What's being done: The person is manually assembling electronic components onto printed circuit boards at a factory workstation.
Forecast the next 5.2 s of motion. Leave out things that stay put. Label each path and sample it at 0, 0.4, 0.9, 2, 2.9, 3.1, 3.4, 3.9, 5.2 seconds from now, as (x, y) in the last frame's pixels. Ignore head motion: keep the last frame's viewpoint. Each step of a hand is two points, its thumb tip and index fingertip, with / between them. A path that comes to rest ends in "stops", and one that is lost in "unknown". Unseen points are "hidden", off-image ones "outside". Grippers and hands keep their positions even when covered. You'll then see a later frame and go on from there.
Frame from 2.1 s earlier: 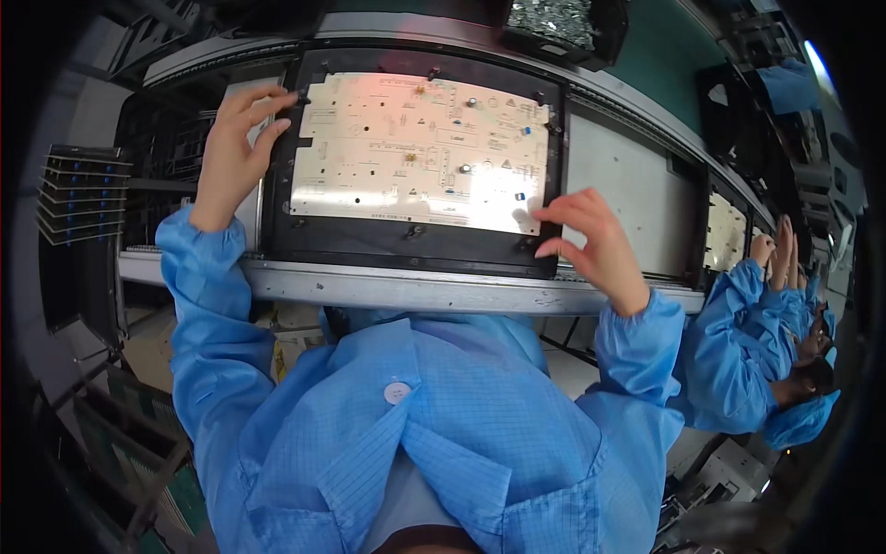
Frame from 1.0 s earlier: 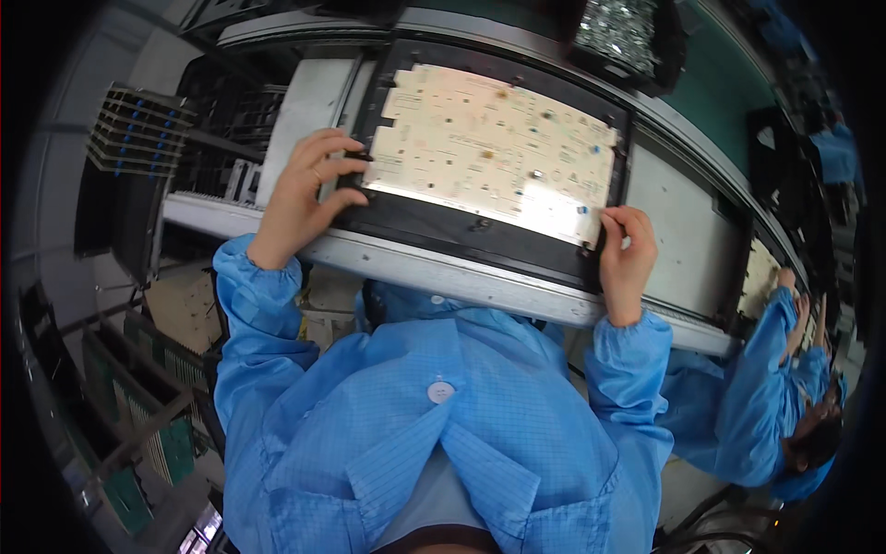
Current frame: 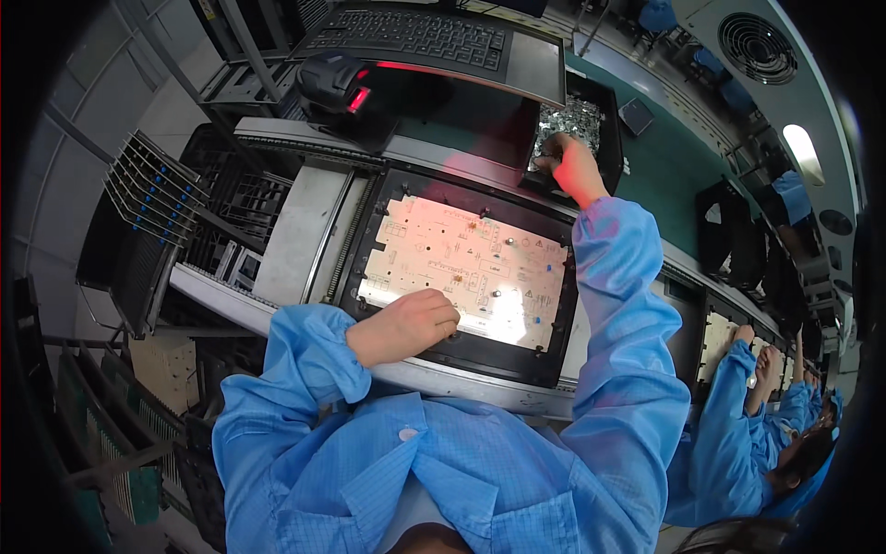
bunch of small metal terminals: hidden (561, 147) (511, 277) (532, 299) stops
left hand: (443, 338)/(450, 327) (440, 331)/(452, 319) (382, 303)/(390, 291) (526, 250)/(528, 244) (511, 232)/(499, 235) (519, 232)/(505, 233) (529, 239)/(514, 235) (490, 274)/(478, 266) (530, 236)/(528, 233)
right hand: (542, 161)/(550, 147) (560, 148)/(558, 143) (519, 283)/(515, 280) (576, 278)/(576, 273) (590, 277)/(587, 274) (588, 277)/(586, 273) (567, 258)/(567, 251) (549, 241)/(565, 227) (558, 276)/(555, 275)

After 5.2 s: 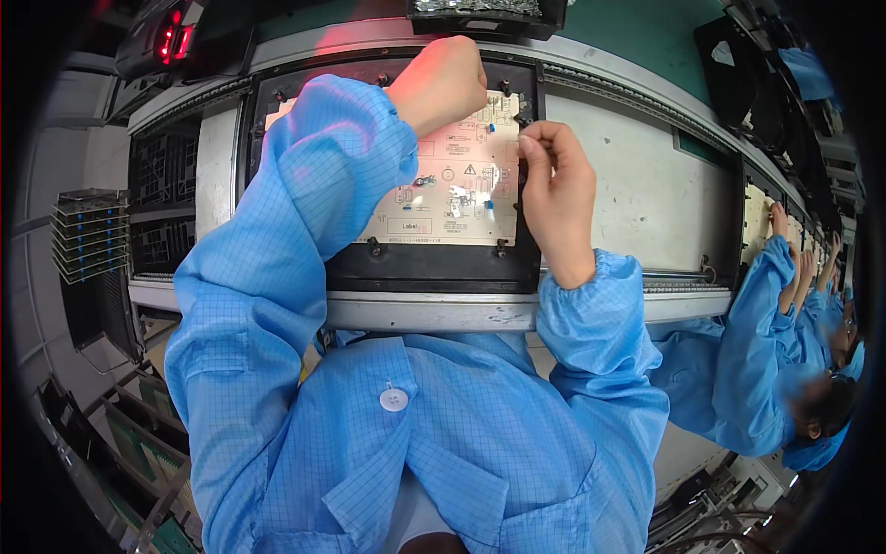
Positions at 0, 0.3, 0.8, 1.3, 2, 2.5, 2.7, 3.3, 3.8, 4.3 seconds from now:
cream printed circuit board: (413, 169) (413, 169) (413, 169) (413, 169) (413, 169) (413, 169) (413, 169) (413, 169) (435, 164) (597, 175)
black board carrier tray: (410, 177) (410, 177) (410, 177) (410, 177) (410, 177) (410, 177) (410, 177) (410, 177) (434, 171) (595, 184)
bunch of small metal terminals: (458, 199) (458, 199) (458, 199) (458, 199) (476, 202) (489, 204) (457, 190) hidden hidden hidden
left hand: (474, 92)/(472, 89) (475, 94)/(473, 91) (484, 94)/(481, 93) (478, 98)/(478, 90) (474, 216)/(475, 198) (453, 204)/(451, 195) (393, 175)/(406, 184) outside (265, 143)/(270, 126) (455, 143)/(465, 144)
right hand: (525, 140)/(520, 139) (548, 140)/(543, 138) (549, 132)/(545, 129) (536, 99)/(542, 83) (545, 121)/(546, 107) (508, 195)/(499, 182) (480, 179)/(474, 169) outside (495, 269)/(481, 255) (454, 323)/(449, 311)

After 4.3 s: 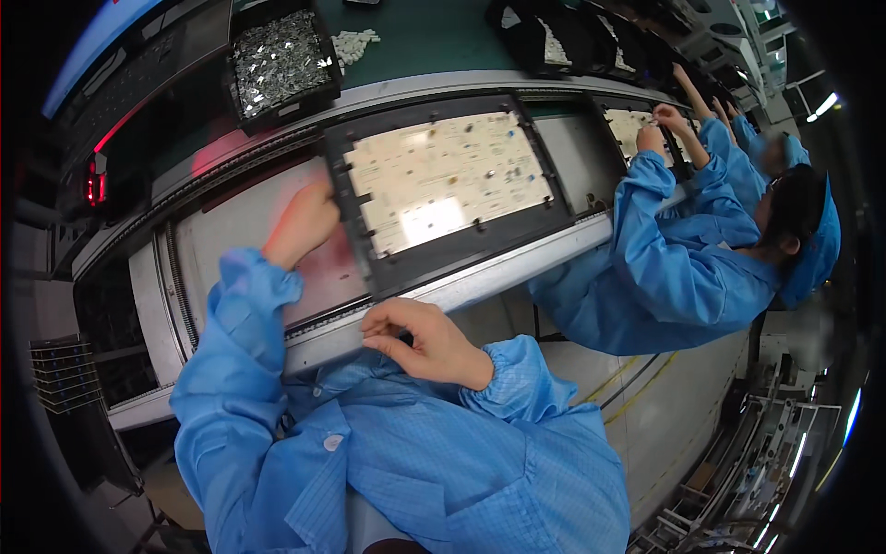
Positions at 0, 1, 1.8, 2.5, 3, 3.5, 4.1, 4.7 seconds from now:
cream printed circuit board: (450, 177) hidden outside stops
black board carrier tray: (451, 186) hidden outside stops
left hand: (327, 204)/(336, 202) outside unknown
right hand: (372, 337)/(363, 329) (213, 525)/(200, 514) (230, 548)/(189, 512) outside outside unknown

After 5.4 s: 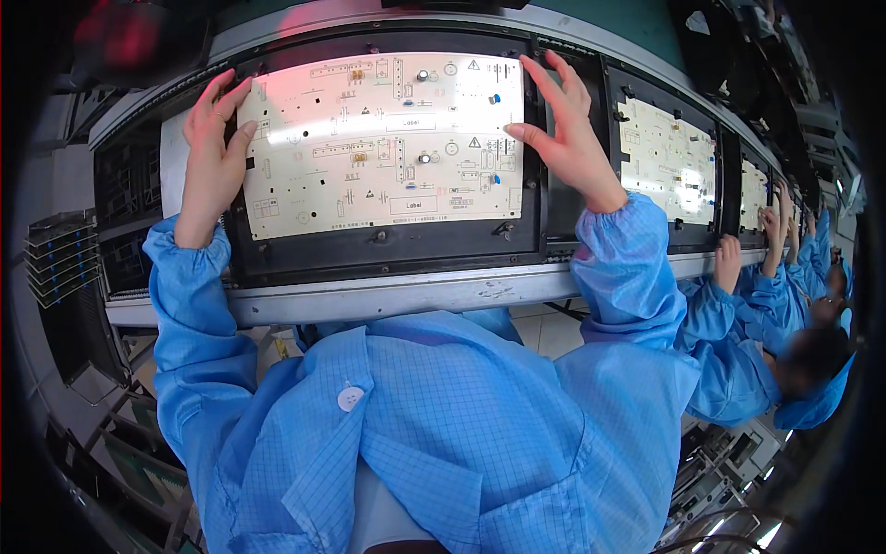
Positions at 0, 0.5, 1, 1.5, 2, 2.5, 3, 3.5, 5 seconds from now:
black board carrier tray: (388, 155) (388, 155) (388, 155) (388, 155) (388, 155) (388, 155) (388, 155) (388, 155) (337, 163)
cream printed circuit board: (385, 144) (383, 146) (343, 153) stops
left hand: (243, 123)/(249, 81) (313, 210)/(320, 157) (237, 230)/(237, 199) (256, 256)/(248, 245) (223, 236)/(222, 222) (228, 173)/(221, 154) (229, 136)/(223, 133) (243, 102)/(238, 84) (368, 10)/(360, 12)
right hand: (513, 127)/(525, 61) (534, 187)/(543, 165) (506, 204)/(500, 174) (462, 225)/(467, 220) (363, 255)/(357, 223) (390, 197)/(392, 186) (490, 117)/(488, 88) (485, 103)/(488, 102) (463, 153)/(476, 142)

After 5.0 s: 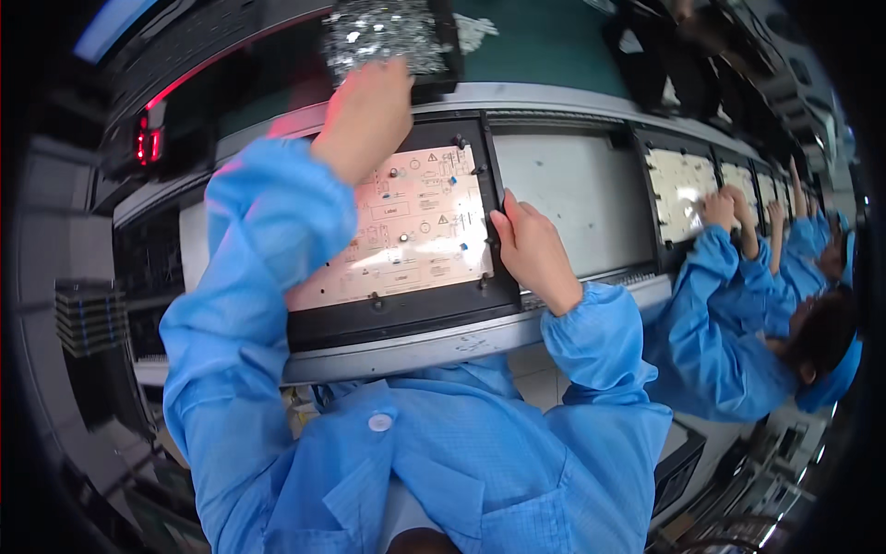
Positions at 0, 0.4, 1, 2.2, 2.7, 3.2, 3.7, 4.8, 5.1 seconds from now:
black board carrier tray: (381, 233) (331, 253) stops
cream printed circuit board: (381, 226) (328, 246) stops
bunch of small metal terminals: hidden hidden hidden (356, 197) hidden hidden hidden hidden (325, 235)
left hand: (396, 87)/(388, 90) (373, 55)/(368, 46) (361, 40)/(363, 33) (269, 459)/(258, 454) outside outside outside (318, 552)/(312, 525) (303, 532)/(311, 501)
right hand: (496, 211)/(503, 200) (451, 100)/(447, 86) (374, 44)/(372, 43) (379, 176)/(379, 175) (370, 180)/(369, 173) (220, 238)/(214, 219) (247, 541)/(235, 536) (283, 548)/(270, 530) (275, 462)/(259, 450)

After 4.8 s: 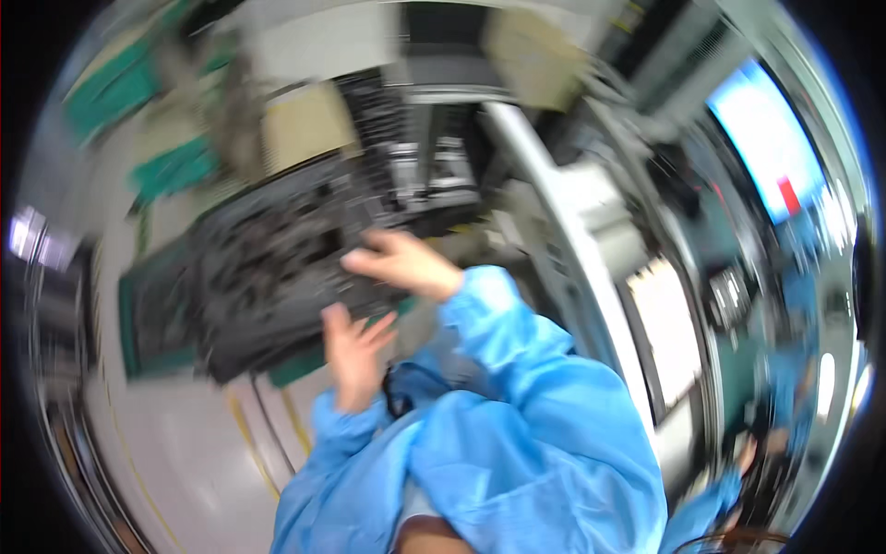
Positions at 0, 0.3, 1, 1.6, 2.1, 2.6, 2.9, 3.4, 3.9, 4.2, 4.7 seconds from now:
stack of black carrier trays: (277, 260) (359, 253) hidden hidden hidden hidden hidden hidden hidden hidden hidden
left hand: (330, 311)/(357, 302) (442, 307)/(462, 314) (667, 313)/(671, 310) (661, 314)/(664, 314) (684, 309)/(676, 311) (685, 291)/(676, 297) (675, 293)/(668, 298) (683, 303)/(681, 303) (682, 329)/(679, 328) stops
right hand: (351, 260)/(353, 239) (602, 297)/(603, 282) (679, 369)/(679, 361) (661, 336)/(665, 327) (686, 339)/(686, 337) (683, 341)/(691, 342) (684, 340)/(693, 340) (664, 336)/(669, 329) (691, 370)/(690, 368) stops

